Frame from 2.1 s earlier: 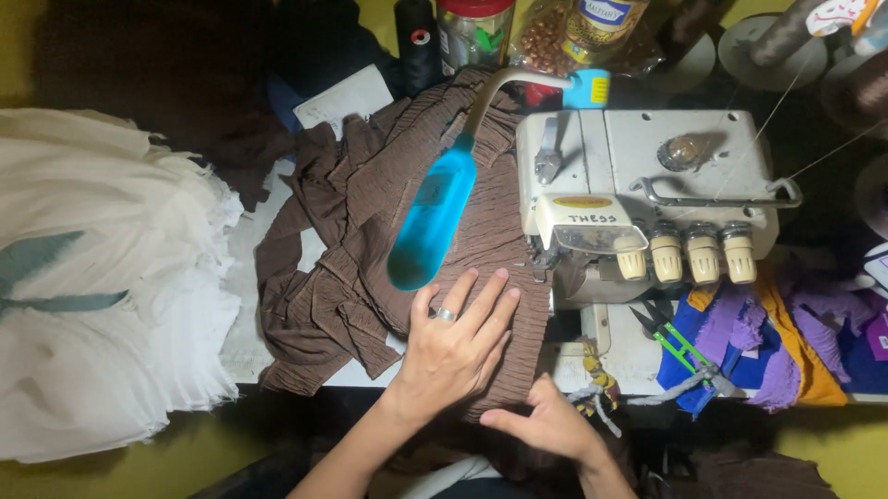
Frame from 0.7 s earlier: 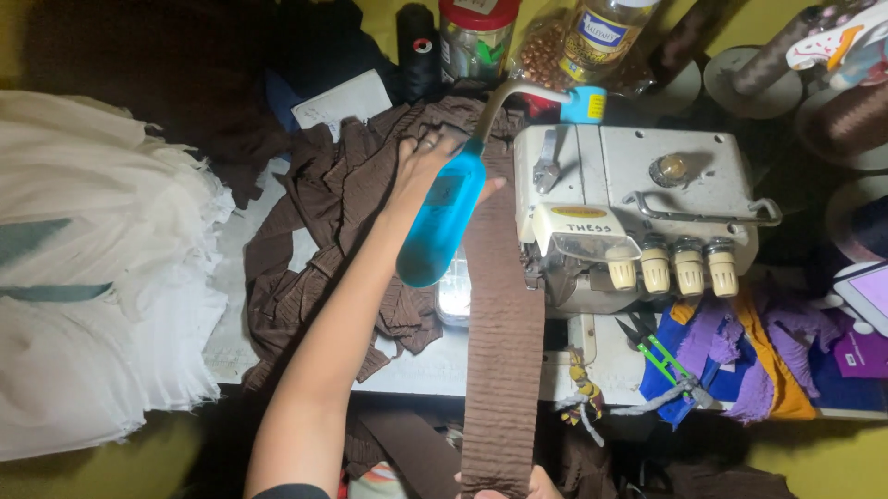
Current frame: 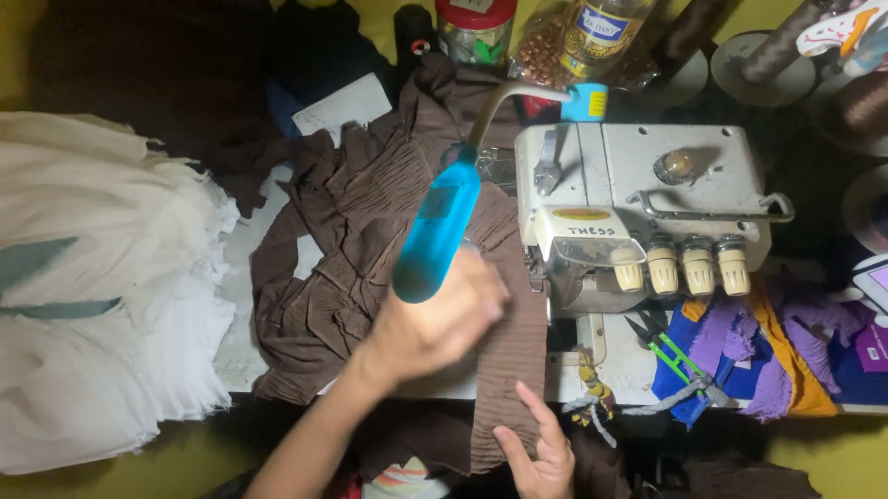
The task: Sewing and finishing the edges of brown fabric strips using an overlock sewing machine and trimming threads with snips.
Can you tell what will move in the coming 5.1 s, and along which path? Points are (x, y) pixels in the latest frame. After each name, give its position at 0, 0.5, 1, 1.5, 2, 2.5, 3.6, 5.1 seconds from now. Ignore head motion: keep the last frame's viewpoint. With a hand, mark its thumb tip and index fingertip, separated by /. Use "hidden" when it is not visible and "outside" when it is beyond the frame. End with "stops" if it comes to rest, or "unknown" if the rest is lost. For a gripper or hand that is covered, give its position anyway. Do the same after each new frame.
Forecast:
brown ribbed fabric strip: (513, 312) (510, 303) (507, 287) (502, 265) (499, 248) (498, 224) (449, 300) (523, 365)
left hand: (483, 294)/(488, 288) (522, 345)/(521, 277) (523, 292)/(498, 262) (513, 316)/(517, 314) (517, 335)/(509, 296) (518, 286)/(492, 233) (527, 350)/(523, 313) outside/(499, 416)
right hand: (499, 430)/(524, 385) (508, 390)/(536, 347) (507, 368)/(535, 326) (511, 347)/(536, 308) (509, 349)/(529, 309) (521, 343)/(528, 303) (553, 343)/(548, 313) (521, 368)/(504, 352)

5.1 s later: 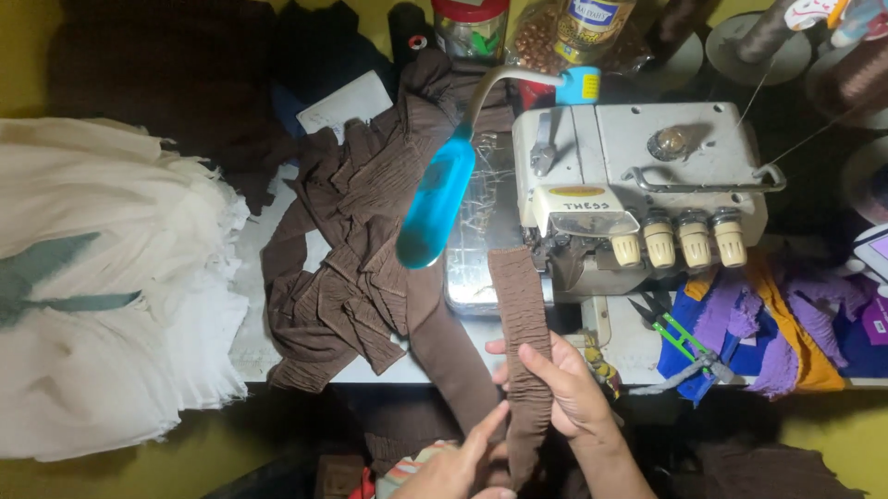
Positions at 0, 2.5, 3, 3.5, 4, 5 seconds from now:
brown ribbed fabric strip: (524, 347) (517, 324) (521, 311) (522, 300) (516, 279) (498, 252)
left hand: (508, 482)/(503, 397) (528, 344)/(532, 295) (528, 275)/(519, 209) (505, 260)/(513, 247) (520, 315)/(522, 281) (508, 159)/(495, 151)
right hand: (523, 350)/(507, 336) (496, 465)/(483, 441) (498, 439)/(488, 419) (513, 397)/(512, 368) (512, 378)/(519, 335) (526, 337)/(536, 299)

